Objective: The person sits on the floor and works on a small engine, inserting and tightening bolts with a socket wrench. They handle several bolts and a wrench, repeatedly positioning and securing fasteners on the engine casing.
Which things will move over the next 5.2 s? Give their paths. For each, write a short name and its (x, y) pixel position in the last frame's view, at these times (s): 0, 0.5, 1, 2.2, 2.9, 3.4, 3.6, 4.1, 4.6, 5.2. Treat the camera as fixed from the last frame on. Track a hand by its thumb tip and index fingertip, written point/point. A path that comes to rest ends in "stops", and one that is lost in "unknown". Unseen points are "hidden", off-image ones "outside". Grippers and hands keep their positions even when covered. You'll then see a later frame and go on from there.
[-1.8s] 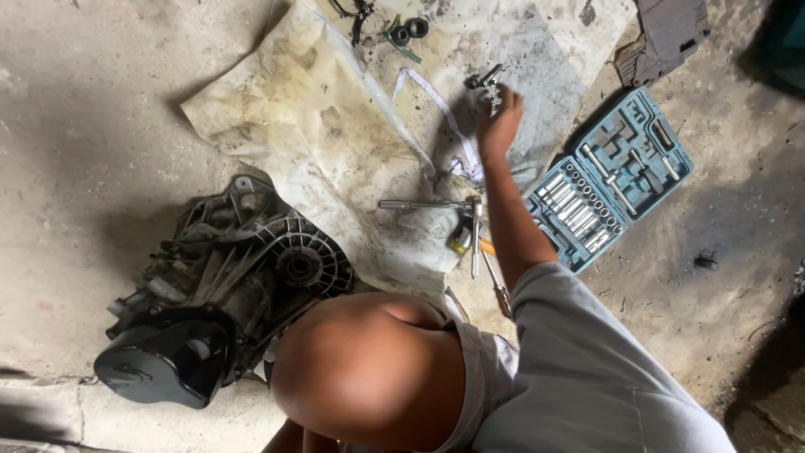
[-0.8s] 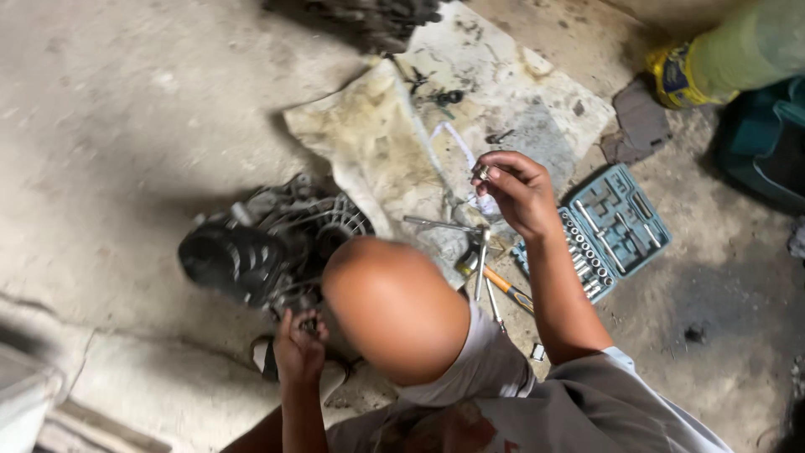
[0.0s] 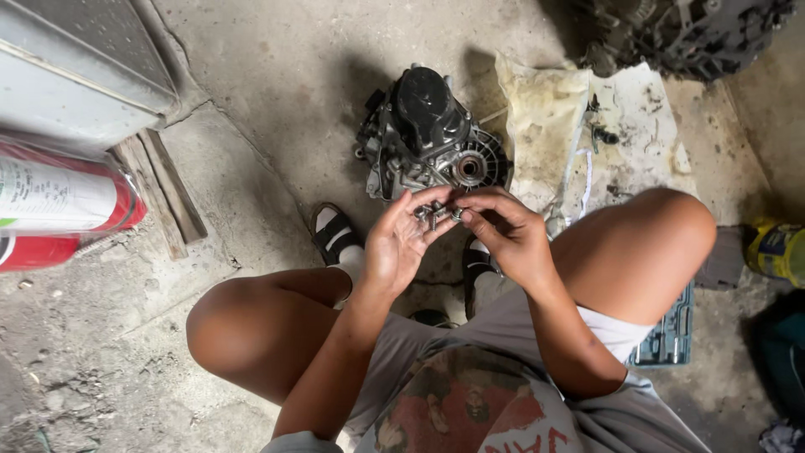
handful of small steel bolts: (430, 216) (428, 206) (411, 197) (408, 230) hidden hidden hidden hidden hidden hidden
short steel bolt: (458, 215) (439, 200) hidden hidden hidden hidden hidden hidden hidden hidden
left hand: (404, 193)/(444, 189) (421, 197)/(432, 193) (392, 176)/(424, 177) (406, 205)/(410, 220) (368, 229)/(368, 253) (359, 241)/(362, 263) (363, 237)/(367, 259) stops
right hand: (466, 217)/(461, 201) (437, 210)/(439, 189) (440, 202)/(439, 198) (754, 216)/(736, 217) (625, 214)/(618, 214) (616, 213)/(619, 217) (612, 207)/(619, 210) (610, 202)/(613, 211) (606, 205)/(609, 214) (608, 196)/(618, 204)

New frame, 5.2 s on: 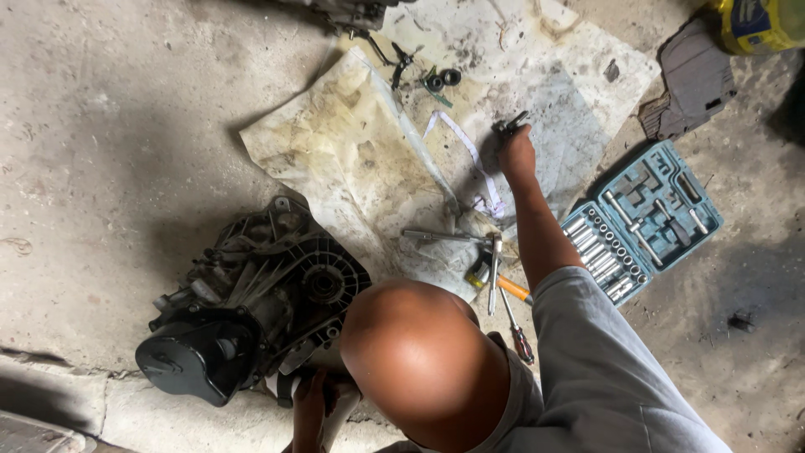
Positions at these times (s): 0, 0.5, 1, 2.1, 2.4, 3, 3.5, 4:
left hand: (320, 370)/(333, 388) (323, 365)/(333, 391) (316, 372)/(327, 395) (372, 320)/(366, 340) (365, 356)/(367, 360) (345, 379)/(345, 387) (326, 366)/(336, 375) (266, 363)/(291, 364)
right hand: (503, 124)/(520, 121) (506, 124)/(522, 121) (500, 118)/(522, 121) (350, 352)/(345, 345) (298, 336)/(300, 341) (276, 324)/(277, 331) (322, 312)/(318, 321) (313, 349)/(296, 347)

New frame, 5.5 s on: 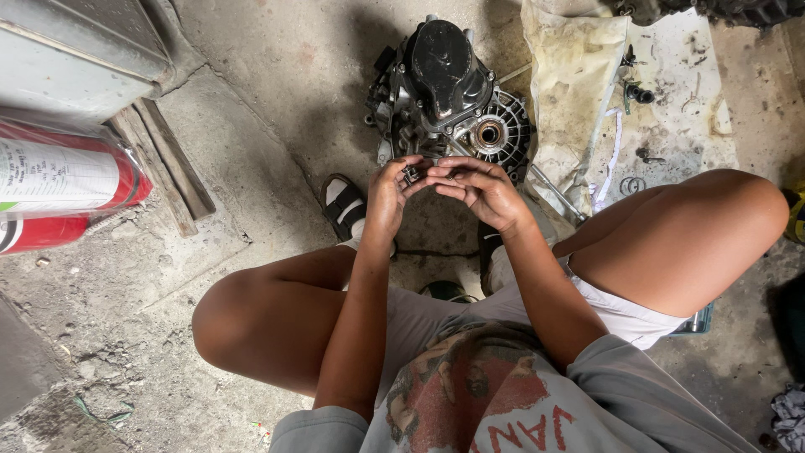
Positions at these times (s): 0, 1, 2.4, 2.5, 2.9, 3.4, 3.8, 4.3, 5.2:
short steel bolt: (434, 176) (457, 183) hidden hidden hidden hidden hidden (443, 176) (443, 163)
left hand: (399, 160)/(419, 157) (457, 190)/(451, 180) (417, 157)/(412, 169) (418, 153)/(414, 163) (413, 153)/(411, 156) (408, 146)/(413, 145) (409, 149)/(417, 142) (406, 166)/(422, 163) (440, 164)/(439, 161)
right hand: (462, 175)/(442, 162) (460, 172)/(453, 171) (473, 173)/(459, 172) (475, 174)/(463, 173) (475, 176)/(461, 175) (470, 176)/(456, 174) (470, 176)/(461, 177) (456, 170)/(448, 169) (443, 158)/(438, 162)

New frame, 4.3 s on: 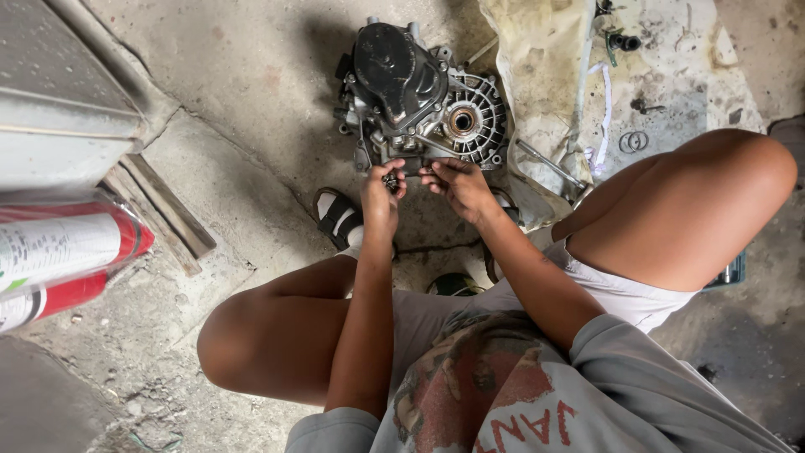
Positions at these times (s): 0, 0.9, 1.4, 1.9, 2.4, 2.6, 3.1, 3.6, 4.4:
short steel bolt: (424, 171) (419, 159) (417, 148) (416, 148) (418, 148) (422, 150) (423, 150) (423, 145) (426, 166)
left hand: (385, 168)/(401, 162) (418, 160)/(417, 157) (397, 156)/(396, 154) (399, 157)/(400, 158) (395, 153)/(402, 156) stops
right hand: (435, 163)/(428, 163) (418, 154)/(414, 158) (412, 141)/(408, 144) (415, 137)/(408, 139) (430, 143)/(410, 136) (429, 147)/(410, 139) (426, 145)/(414, 142) (439, 128)/(411, 137) (421, 157)/(414, 157)

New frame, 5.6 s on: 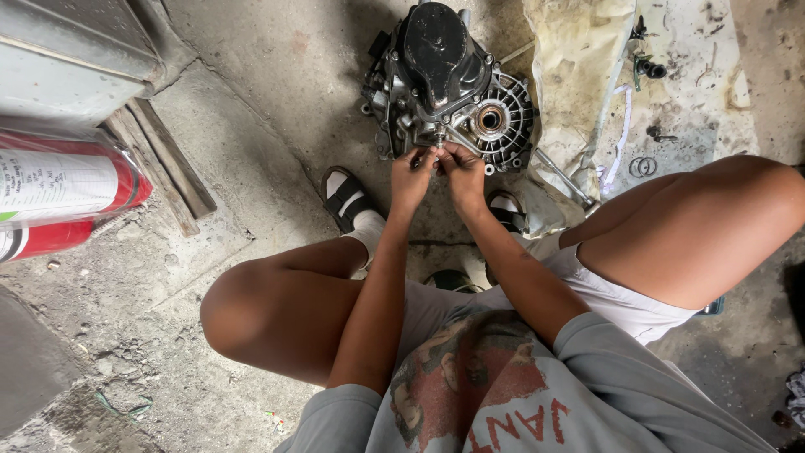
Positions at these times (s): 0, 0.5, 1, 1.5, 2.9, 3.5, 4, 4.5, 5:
metal gearbox casing with black cover: (444, 89) (444, 89) (444, 89) (444, 89) (444, 89) (444, 89) (451, 94) (459, 101) (457, 99)
left hand: (435, 144)/(438, 147) (435, 143)/(435, 147) (432, 144)/(436, 150) (431, 140)/(430, 142) (427, 140)/(430, 138) (426, 141)/(430, 138) (411, 65)/(382, 55) (459, 68)/(392, 33) (451, 71)/(387, 37)
right hand: (435, 143)/(431, 137) (431, 149)/(431, 139) (433, 152)/(435, 142) (429, 146)/(434, 140) (432, 150)/(431, 149) (432, 149)/(432, 151) (427, 144)/(424, 160) (423, 147)/(417, 163) (421, 148)/(416, 163)

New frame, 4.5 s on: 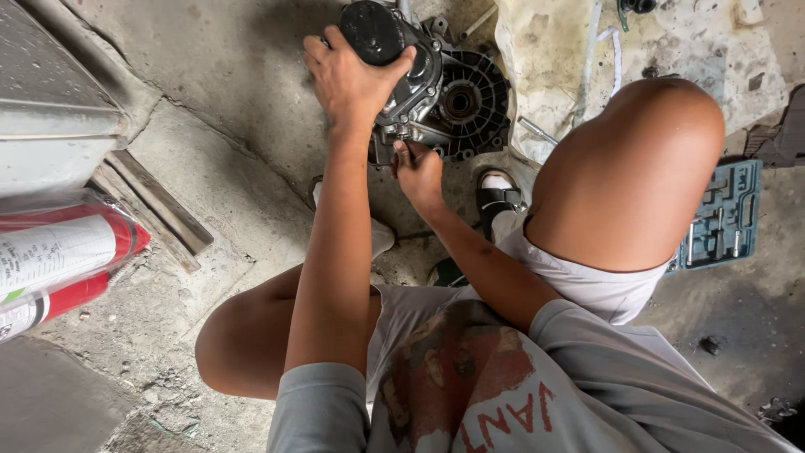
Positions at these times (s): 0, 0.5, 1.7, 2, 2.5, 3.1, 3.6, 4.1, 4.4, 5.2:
metal gearbox casing with black cover: (421, 86) (419, 84) (421, 83) (421, 82) (421, 85) (408, 77) stops
left hand: (411, 54)/(333, 32) (403, 59)/(330, 38) (406, 58)/(331, 38) (407, 55)/(331, 34) (386, 49)/(329, 43) (403, 117)/(409, 119) (365, 139)/(372, 151) (342, 169)/(349, 181) (342, 162)/(350, 176) (350, 162)/(357, 175)
right hand: (394, 141)/(392, 158) (393, 142)/(392, 158) (393, 138)/(389, 151) (396, 134)/(389, 143) (401, 149)/(394, 152) (420, 152)/(414, 154) (404, 140)/(402, 132) (403, 131)/(406, 128) (406, 128)/(410, 127) (408, 126)/(407, 125)

